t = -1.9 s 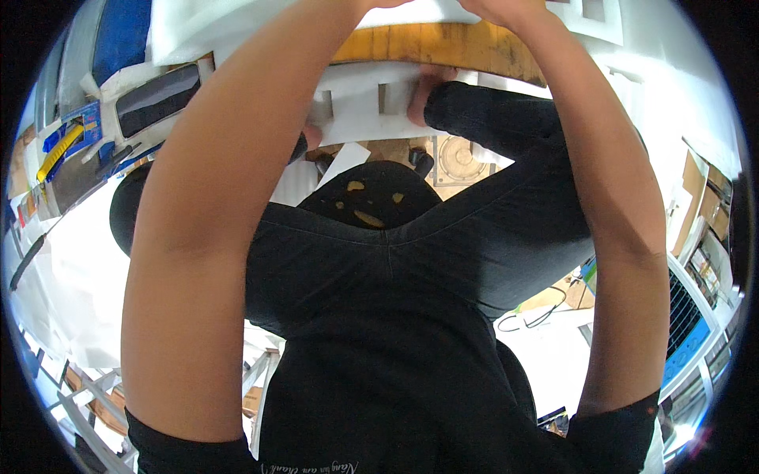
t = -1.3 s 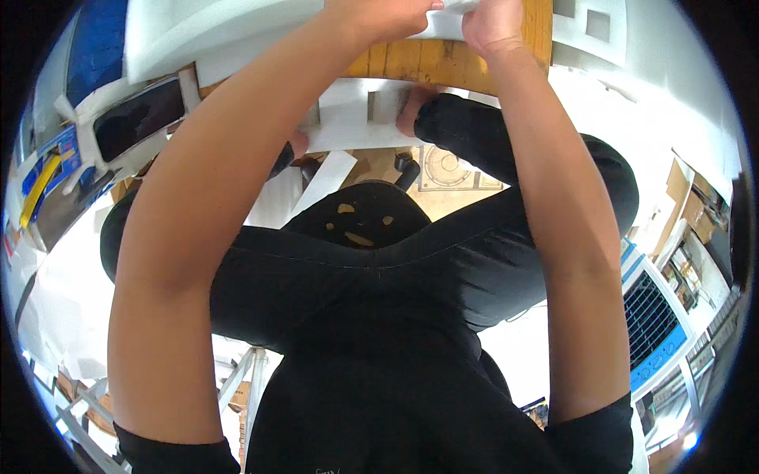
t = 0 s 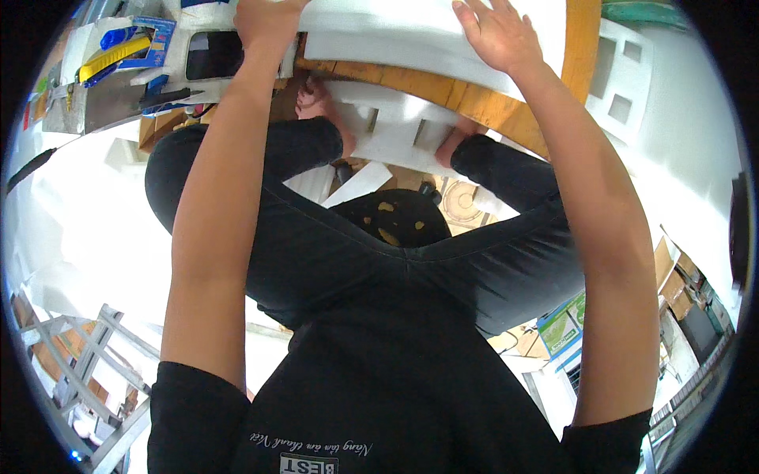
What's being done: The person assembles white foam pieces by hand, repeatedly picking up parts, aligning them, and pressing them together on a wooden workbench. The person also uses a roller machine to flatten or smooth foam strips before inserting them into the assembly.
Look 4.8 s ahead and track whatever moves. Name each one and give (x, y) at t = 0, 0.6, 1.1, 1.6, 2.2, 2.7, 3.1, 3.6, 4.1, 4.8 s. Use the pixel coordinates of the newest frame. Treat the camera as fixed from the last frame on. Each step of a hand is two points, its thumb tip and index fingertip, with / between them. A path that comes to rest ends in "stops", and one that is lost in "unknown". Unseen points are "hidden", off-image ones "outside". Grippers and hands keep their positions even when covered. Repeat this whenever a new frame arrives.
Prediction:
square white foam tray: (409, 14) (445, 41) (469, 16) (482, 25) (478, 39) outside outside outside outside outside
left hand: outside (398, 8)/outside (395, 3)/outside (389, 4)/outside (385, 4)/outside (395, 0)/outside (398, 4)/outside (414, 23)/outside (403, 16)/outside (379, 20)/outside
right hand: (466, 5)/outside (464, 7)/outside (497, 13)/outside (505, 15)/(509, 0) (527, 34)/(530, 16) outside (438, 4)/(445, 2) (445, 43)/(447, 22) (445, 31)/outside (548, 58)/(574, 67)

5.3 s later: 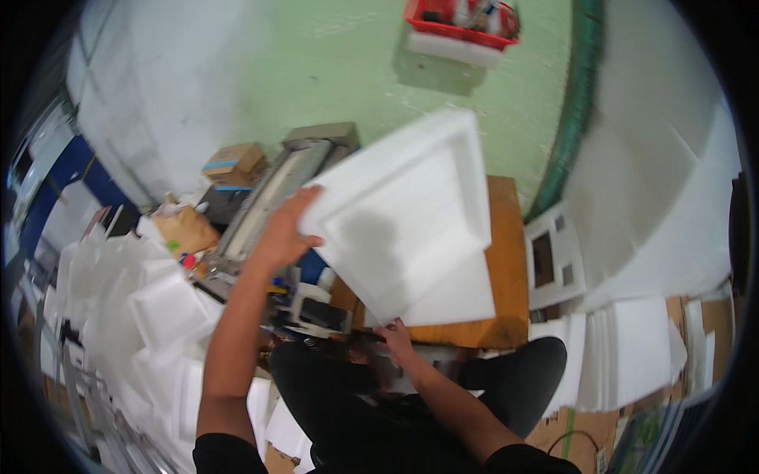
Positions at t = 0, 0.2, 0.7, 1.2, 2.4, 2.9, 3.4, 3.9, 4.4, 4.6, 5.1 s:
square white foam tray: (401, 213) (417, 224) (412, 226) (396, 226) (405, 239) (395, 243) (395, 249) (399, 246) (416, 241) (407, 236) (418, 234)
left hand: (324, 245)/(323, 193) (345, 261)/(353, 219) (340, 263)/(351, 227) (344, 251)/(344, 228) (340, 249)/(350, 227) (324, 242)/(345, 228) (322, 246)/(333, 224) (361, 200)/(350, 178) (361, 207)/(351, 178) (353, 215)/(345, 178) (364, 199)/(348, 189)
right hand: (378, 327)/(388, 322) (375, 321)/(377, 310) (465, 129)/(477, 122) (464, 145)/(473, 131) (476, 140)/(484, 128) (470, 144)/(483, 132) (458, 138)/(466, 123) (450, 137)/(466, 125) (460, 146)/(472, 134) (449, 144)/(464, 134) (447, 303)/(434, 304)

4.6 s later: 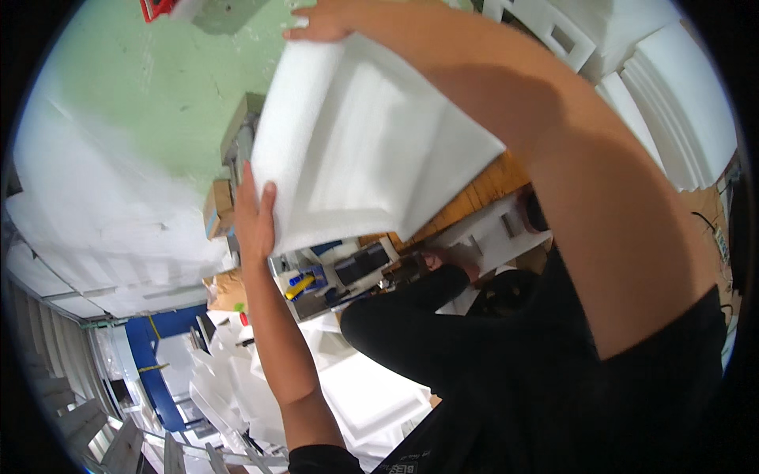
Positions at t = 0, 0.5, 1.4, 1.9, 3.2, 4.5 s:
square white foam tray: (346, 142) (355, 129) (227, 174) (267, 384) stops
left hand: (273, 185)/(244, 162) (264, 166)/(260, 161) (181, 390)/(183, 365) (357, 454)/(362, 447) (435, 208)/(405, 207) (441, 364)/(427, 370)
right hand: (284, 34)/(299, 6) (460, 159)/(453, 165) (372, 185)/(328, 143) (358, 364)/(328, 354) (514, 243)/(511, 216) (547, 215)/(537, 196)

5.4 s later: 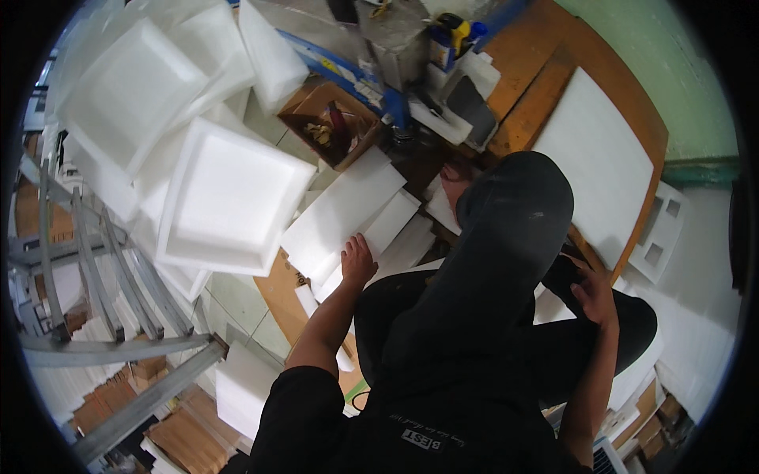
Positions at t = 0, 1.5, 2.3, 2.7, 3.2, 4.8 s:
long white foam strip: hidden (664, 151) (642, 126) (571, 27) outside outside
bunch of white foam strips: (368, 243) (607, 124) (611, 138) stops
left hand: (375, 264)/(357, 233) (648, 113)/(635, 107) (627, 140)/(618, 143) (608, 128)/(580, 111) (610, 153)/(587, 134) (580, 209)/(585, 191)
right hand: (574, 288)/(580, 272) (659, 236)/(677, 195) (644, 226)/(664, 186) (622, 114)/(622, 75) outside outside

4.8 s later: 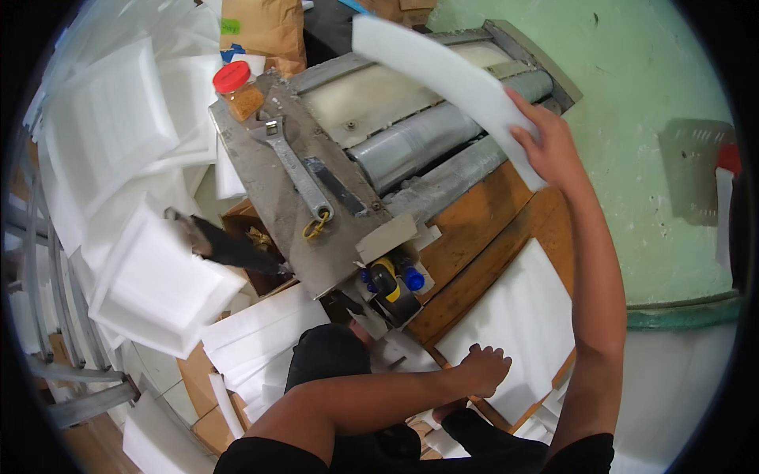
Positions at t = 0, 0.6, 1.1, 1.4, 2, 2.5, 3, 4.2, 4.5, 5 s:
long white foam strip: (463, 83) (589, 66) (641, 247) (537, 325) (495, 351) (493, 348) (494, 348) (497, 341) (498, 344) (500, 347)
left hand: (483, 384)/(495, 366) (468, 372)/(492, 351) (462, 328)/(480, 320) (479, 273)/(476, 252) (489, 301)/(474, 280) (482, 295)/(469, 267) (479, 297)/(468, 271) (483, 293)/(469, 265) (483, 296)/(470, 267) (478, 299)/(472, 271)
right hand: (510, 131)/(503, 90) (602, 106)/(578, 89) (628, 339)/(600, 320) (543, 393)/(554, 377) (518, 395)/(525, 374) (518, 392)/(524, 370) (516, 391)/(519, 371) (511, 388)/(517, 365) stops

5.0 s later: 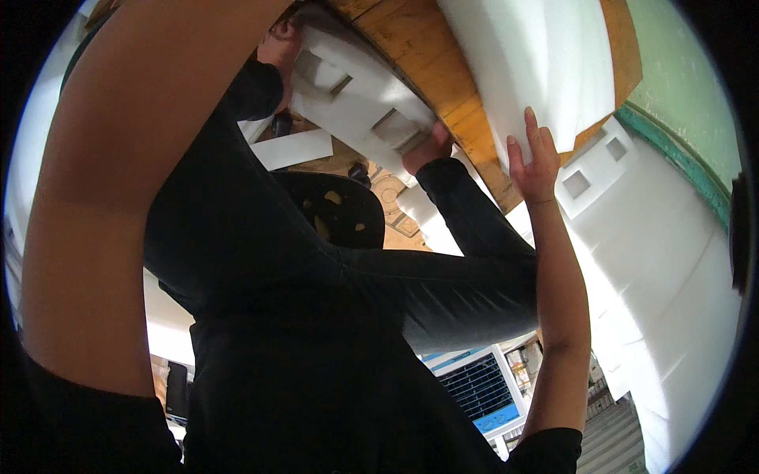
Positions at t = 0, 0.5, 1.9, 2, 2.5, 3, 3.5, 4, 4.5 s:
long white foam strip: (504, 59) (507, 74) (485, 45) (488, 46) (484, 57) (484, 60) (485, 55) (486, 62) (490, 64)
left hand: outside (539, 39)/outside (519, 52)/(519, 2) (519, 51)/(518, 2) (526, 45)/(519, 7) (521, 44)/(515, 9) (512, 36)/outside (523, 37)/outside (532, 34)/outside
right hand: (511, 137)/(524, 105) (507, 138)/(518, 104) (520, 54)/(524, 41) (519, 52)/(524, 41) (508, 52)/(514, 46) (531, 106)/(530, 102) (520, 122)/(517, 127) (527, 125)/(520, 136) (529, 125)/(519, 138)

